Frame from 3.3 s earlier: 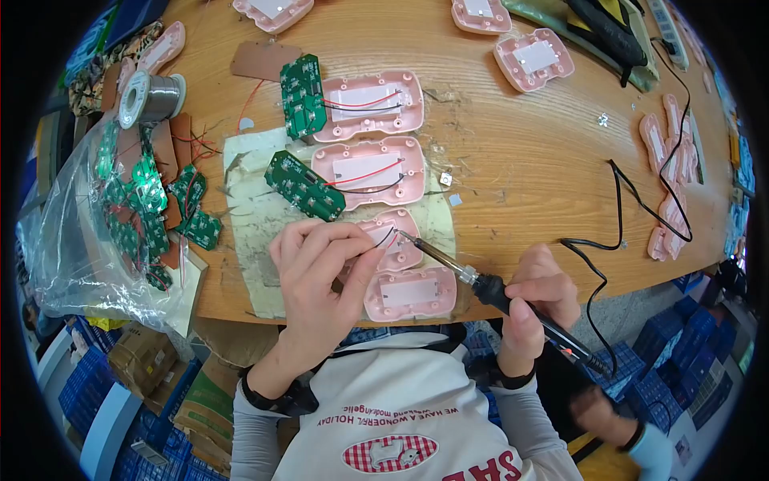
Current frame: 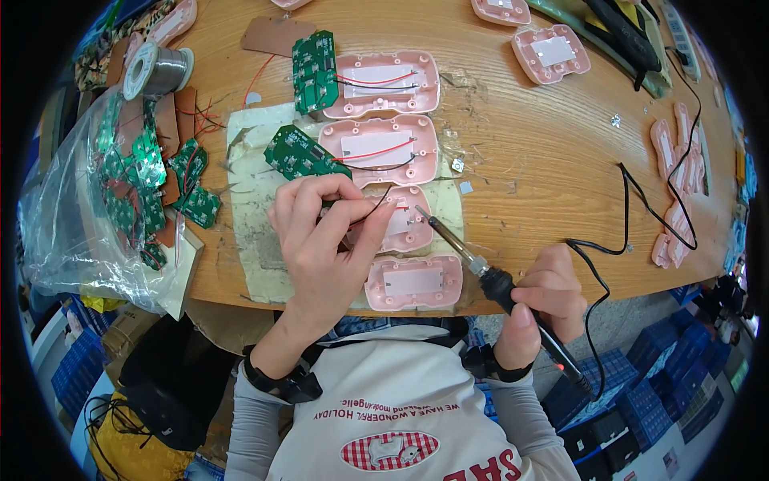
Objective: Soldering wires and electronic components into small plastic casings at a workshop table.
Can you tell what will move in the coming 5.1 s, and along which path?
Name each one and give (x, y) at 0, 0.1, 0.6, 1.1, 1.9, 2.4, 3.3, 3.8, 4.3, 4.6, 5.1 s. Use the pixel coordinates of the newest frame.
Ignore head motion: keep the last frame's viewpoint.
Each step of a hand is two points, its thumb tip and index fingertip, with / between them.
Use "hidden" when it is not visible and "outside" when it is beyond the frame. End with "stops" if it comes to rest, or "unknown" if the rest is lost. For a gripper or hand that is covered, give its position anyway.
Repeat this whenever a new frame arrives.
black soldering iron: (500, 287) (505, 282) (493, 285) (490, 284) (517, 270) (508, 209) (517, 177) (527, 184) (525, 180) (524, 174) (530, 177)
right hand: (507, 307)/(520, 290) (516, 301)/(528, 286) (507, 302)/(518, 287) (503, 301)/(516, 288) (525, 290)/(536, 279) (511, 226)/(527, 227) (508, 184)/(530, 190) (514, 187)/(537, 194) (514, 184)/(534, 189) (512, 177)/(531, 186) (519, 174)/(544, 187)

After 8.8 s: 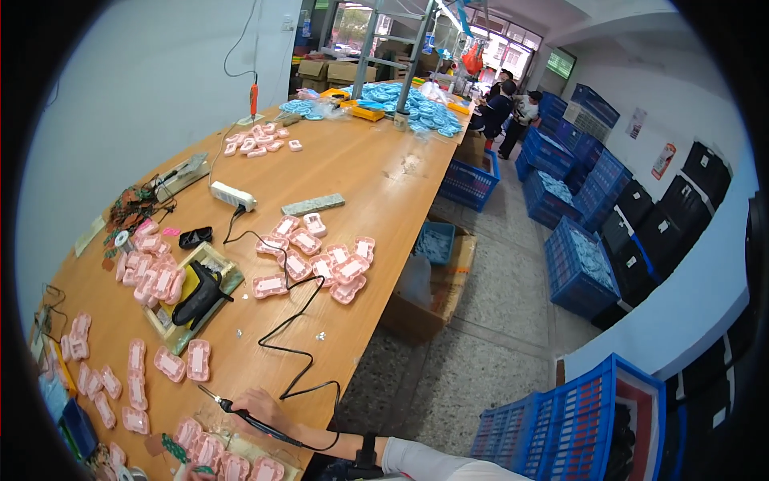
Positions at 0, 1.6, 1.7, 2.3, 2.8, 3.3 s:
black soldering iron: (231, 408) (242, 395) (249, 389) (243, 395) stops
right hand: (233, 413)/(235, 408) (247, 402)/(250, 399) (255, 395)/(257, 389) (252, 402)/(252, 393) (253, 402)/(249, 394) (251, 406)/(248, 398)

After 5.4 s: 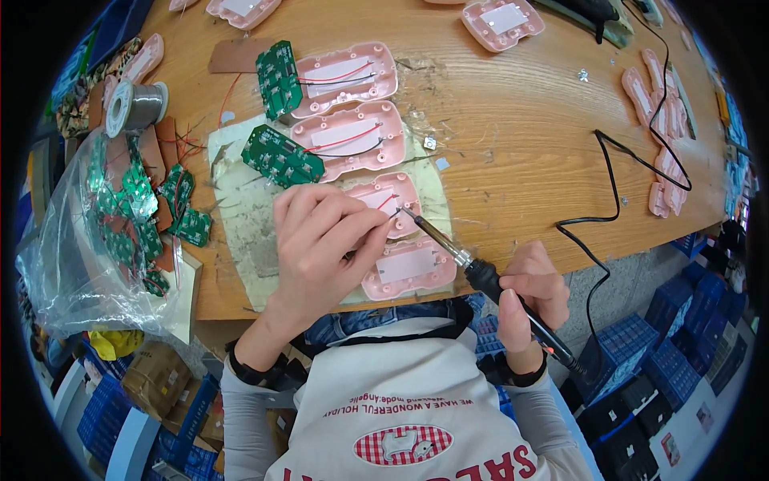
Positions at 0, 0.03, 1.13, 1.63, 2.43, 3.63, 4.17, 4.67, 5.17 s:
black soldering iron: (484, 278) (484, 278) (504, 269) (505, 263) (528, 224) (532, 250) (525, 293) (508, 314) (503, 317)
left hand: (375, 226)/(375, 222) (376, 226)/(376, 222) (381, 226)/(376, 222) (380, 225)/(376, 221) (218, 230)/(203, 208) (361, 316)/(350, 304) (406, 280)/(408, 274) stops
right hand: (496, 289)/(508, 284) (497, 289)/(509, 282) (522, 283)/(530, 272) (524, 274)/(534, 267) (549, 241)/(551, 239) (550, 261)/(559, 260) (543, 298)/(550, 296) (522, 321)/(534, 318) (515, 332)/(526, 322)

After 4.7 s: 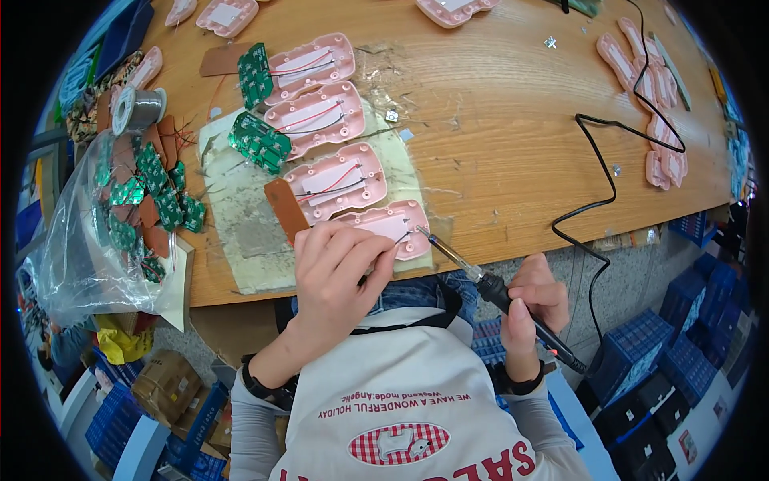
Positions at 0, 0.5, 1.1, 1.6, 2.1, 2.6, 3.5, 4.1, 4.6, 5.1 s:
green circuit board with wires: hidden hidden hidden hidden hidden (340, 270) (358, 268) hidden hidden hidden

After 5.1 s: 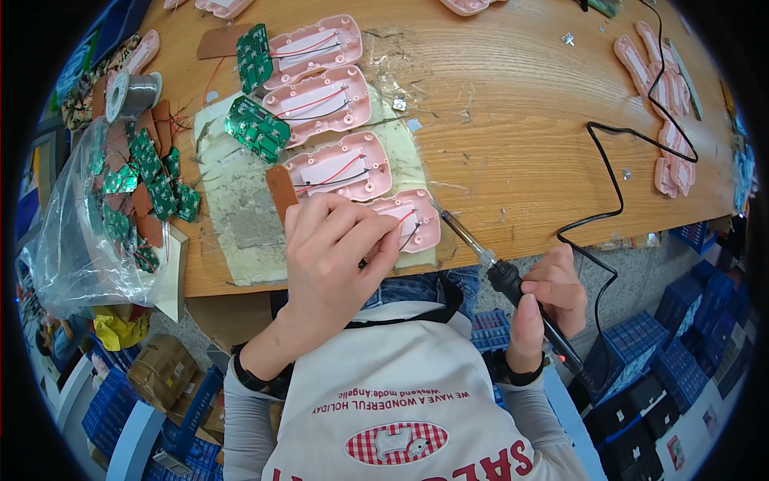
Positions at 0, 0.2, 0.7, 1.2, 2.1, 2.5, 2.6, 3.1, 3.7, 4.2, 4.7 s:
black soldering iron: (506, 279) (508, 277) (510, 270) (512, 271) (484, 248) (480, 243) (474, 241) (495, 242) (525, 164) (583, 57) outside
pink plastic casing: (339, 170) (339, 170) (344, 186) (346, 194) (307, 243) (236, 299) (230, 331) hidden hidden hidden hidden
pink plastic casing: (392, 221) (392, 221) (390, 243) (383, 260) (352, 286) (293, 302) (267, 315) (293, 254) hidden hidden hidden
pink plastic casing: (317, 102) (317, 102) (317, 102) (317, 102) (317, 102) (317, 102) (317, 102) (317, 102) (325, 114) (325, 169) hidden
pink plastic casing: (312, 48) (312, 48) (312, 48) (312, 48) (312, 48) (312, 48) (312, 48) (312, 48) (319, 56) (320, 93) (222, 378)
green circuit board with wires: (254, 57) (254, 57) (254, 57) (254, 57) (254, 57) (254, 57) (254, 57) (254, 57) (250, 55) (244, 87) hidden
brown-backed green circuit board with wires: (282, 194) (282, 194) (287, 210) (281, 230) (271, 263) (220, 333) hidden hidden hidden hidden hidden
green circuit board with wires: hidden hidden hidden (335, 249) (290, 297) (244, 347) (238, 358) (296, 270) hidden hidden hidden
left hand: (390, 233)/(388, 229) (390, 237)/(388, 228) (379, 276)/(384, 212) (357, 274)/(372, 198) (312, 288)/(317, 264) (252, 318)/(226, 313) (249, 335)/(210, 334) (304, 287)/(305, 281) (326, 159)/(353, 39) (327, 203)/(370, 92) (228, 398)/(229, 351)
right hand: (518, 293)/(534, 286) (519, 291)/(535, 283) (525, 282)/(536, 276) (530, 285)/(540, 284) (506, 256)/(518, 256) (500, 250)/(513, 251) (495, 250)/(507, 252) (515, 251)/(528, 250) (541, 179)/(550, 179) (552, 82)/(567, 68) outside

